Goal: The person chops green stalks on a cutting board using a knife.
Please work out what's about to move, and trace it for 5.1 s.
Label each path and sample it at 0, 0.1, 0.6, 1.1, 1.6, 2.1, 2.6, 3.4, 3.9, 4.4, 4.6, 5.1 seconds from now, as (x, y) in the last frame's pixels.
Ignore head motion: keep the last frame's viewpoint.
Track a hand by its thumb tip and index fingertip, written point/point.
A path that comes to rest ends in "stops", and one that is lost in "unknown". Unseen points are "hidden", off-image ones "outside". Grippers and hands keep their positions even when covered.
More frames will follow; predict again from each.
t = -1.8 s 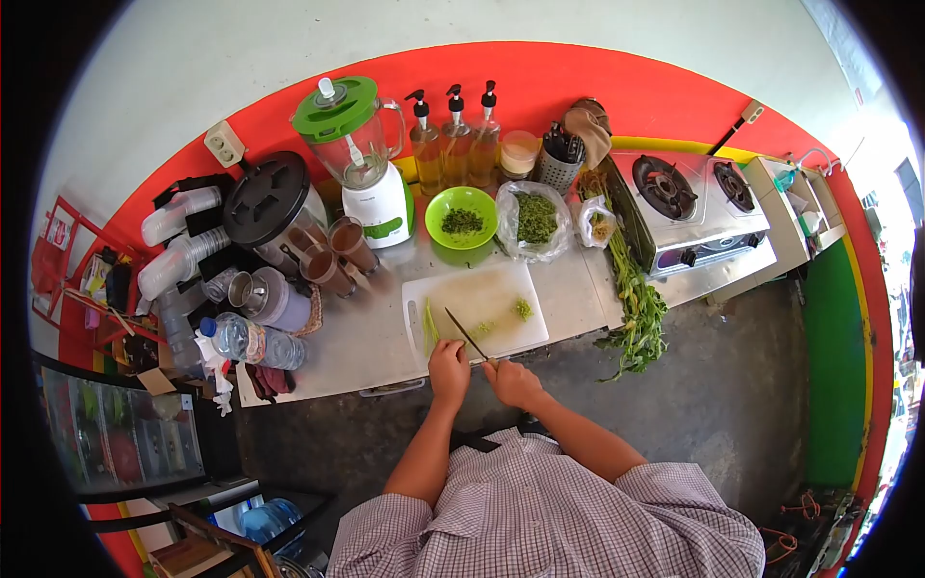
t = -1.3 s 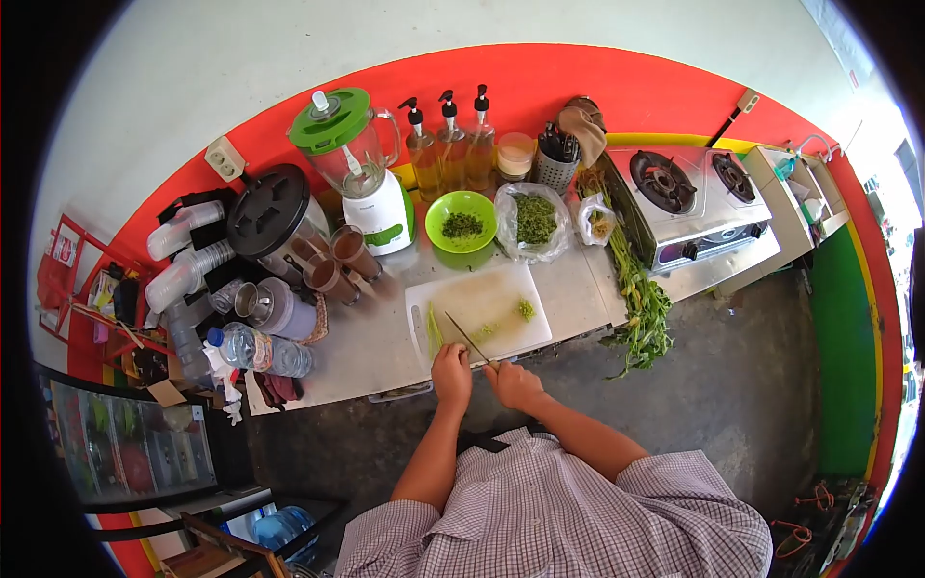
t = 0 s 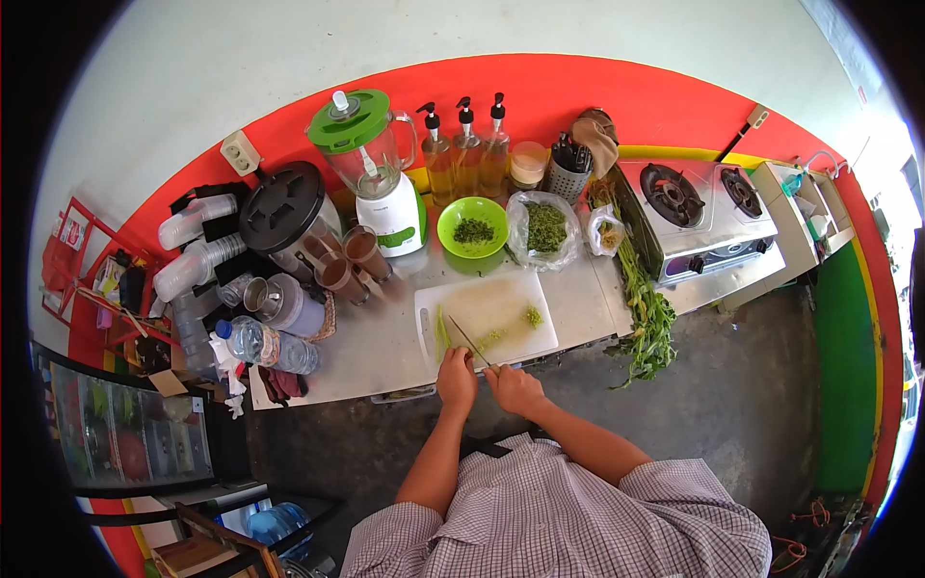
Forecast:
kitchen knife: (476, 348) (475, 351) (472, 348) (472, 349) (472, 355) (515, 331) (502, 337) (488, 341) (489, 341) (489, 346) (485, 338) (484, 354)
left hand: (470, 360)/(469, 356) (471, 360)/(470, 356) (469, 359)/(468, 355) (470, 361)/(468, 358) (471, 359)/(469, 358) (476, 354)/(474, 352) (484, 347)/(484, 345) (486, 351)/(485, 346) (486, 349)/(484, 346) (484, 349)/(482, 343) (481, 345)/(480, 345) (477, 347)/(476, 350)
right hand: (486, 373)/(505, 381) (487, 377)/(506, 385) (483, 375)/(504, 379) (483, 374)/(504, 377) (486, 383)/(506, 386) (521, 359)/(538, 368) (510, 368)/(523, 372) (497, 373)/(515, 371) (499, 375)/(515, 371) (501, 381)/(517, 381) (499, 371)/(514, 367) (497, 381)/(513, 379)

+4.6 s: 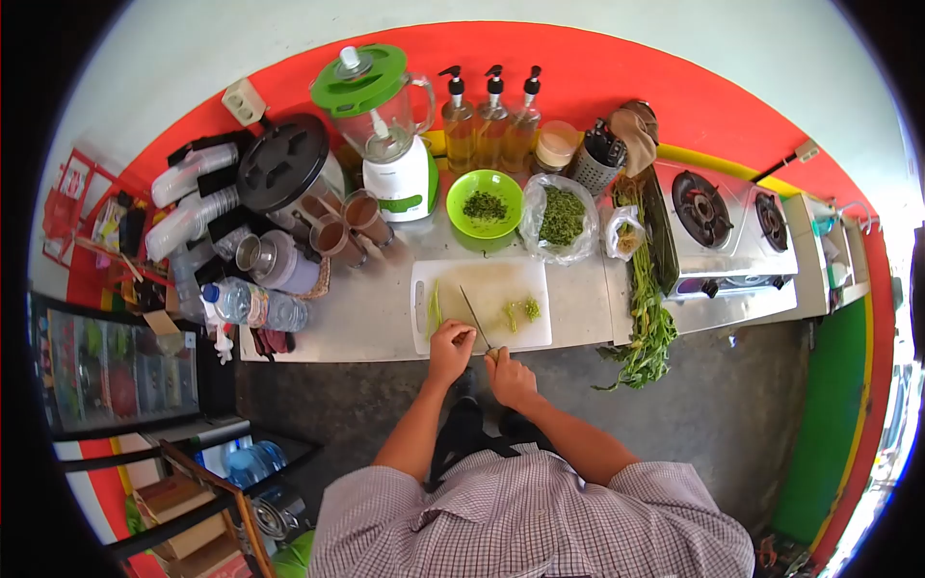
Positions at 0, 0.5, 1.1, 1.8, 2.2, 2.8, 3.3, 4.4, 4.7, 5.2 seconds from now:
kitchen knife: (478, 324) (475, 340) (506, 321) (518, 318) (498, 326) (495, 330) (493, 325) (487, 322) stops
green stalks: hidden hidden (431, 321) (433, 299) (483, 332) stops
left hand: (473, 332)/(472, 331) (468, 332)/(467, 335) (434, 331)/(432, 324) (449, 323)/(446, 318) (484, 333)/(483, 329) stops
right hand: (487, 360)/(503, 358) (483, 370)/(499, 371) (510, 356)/(524, 358) (525, 352)/(536, 356) (503, 359)/(517, 365) (498, 366)/(516, 370) (496, 360)/(515, 361) (491, 357)/(509, 359) (488, 359)/(506, 362) (486, 365)/(504, 368)

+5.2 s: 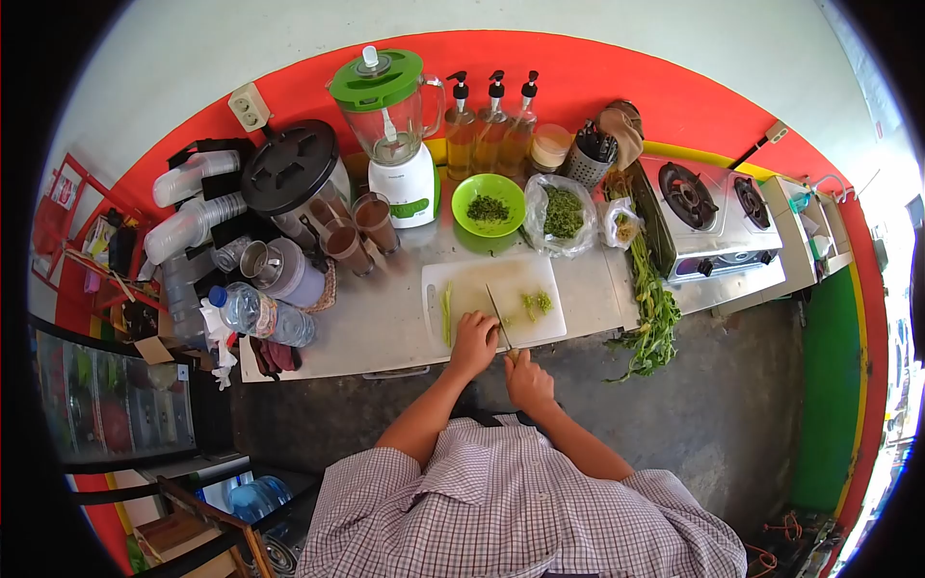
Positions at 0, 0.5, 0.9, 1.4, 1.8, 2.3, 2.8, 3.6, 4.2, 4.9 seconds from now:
kitchen knife: (502, 324) (499, 320) (498, 322) (490, 332) (527, 313) (519, 327) (528, 319) (506, 323) (512, 325) (514, 320)
green stalk: hidden hidden hidden hidden (445, 311) (445, 311) (445, 306) (482, 321) (496, 323) (504, 321)
left hand: (495, 331)/(497, 324) (494, 331)/(494, 326) (492, 331)/(493, 326) (472, 317)/(475, 315) (438, 325)/(433, 321) (440, 327)/(437, 326) (440, 312)/(433, 312) (483, 331)/(483, 323) (491, 331)/(496, 325) (493, 332)/(499, 322)
right hand: (506, 360)/(523, 362) (505, 354)/(522, 356) (504, 357)/(519, 361) (503, 366)/(520, 366) (535, 350)/(549, 349) (533, 362)/(540, 366) (540, 357)/(549, 362) (520, 356)/(528, 364) (523, 361)/(531, 367) (519, 358)/(533, 359)

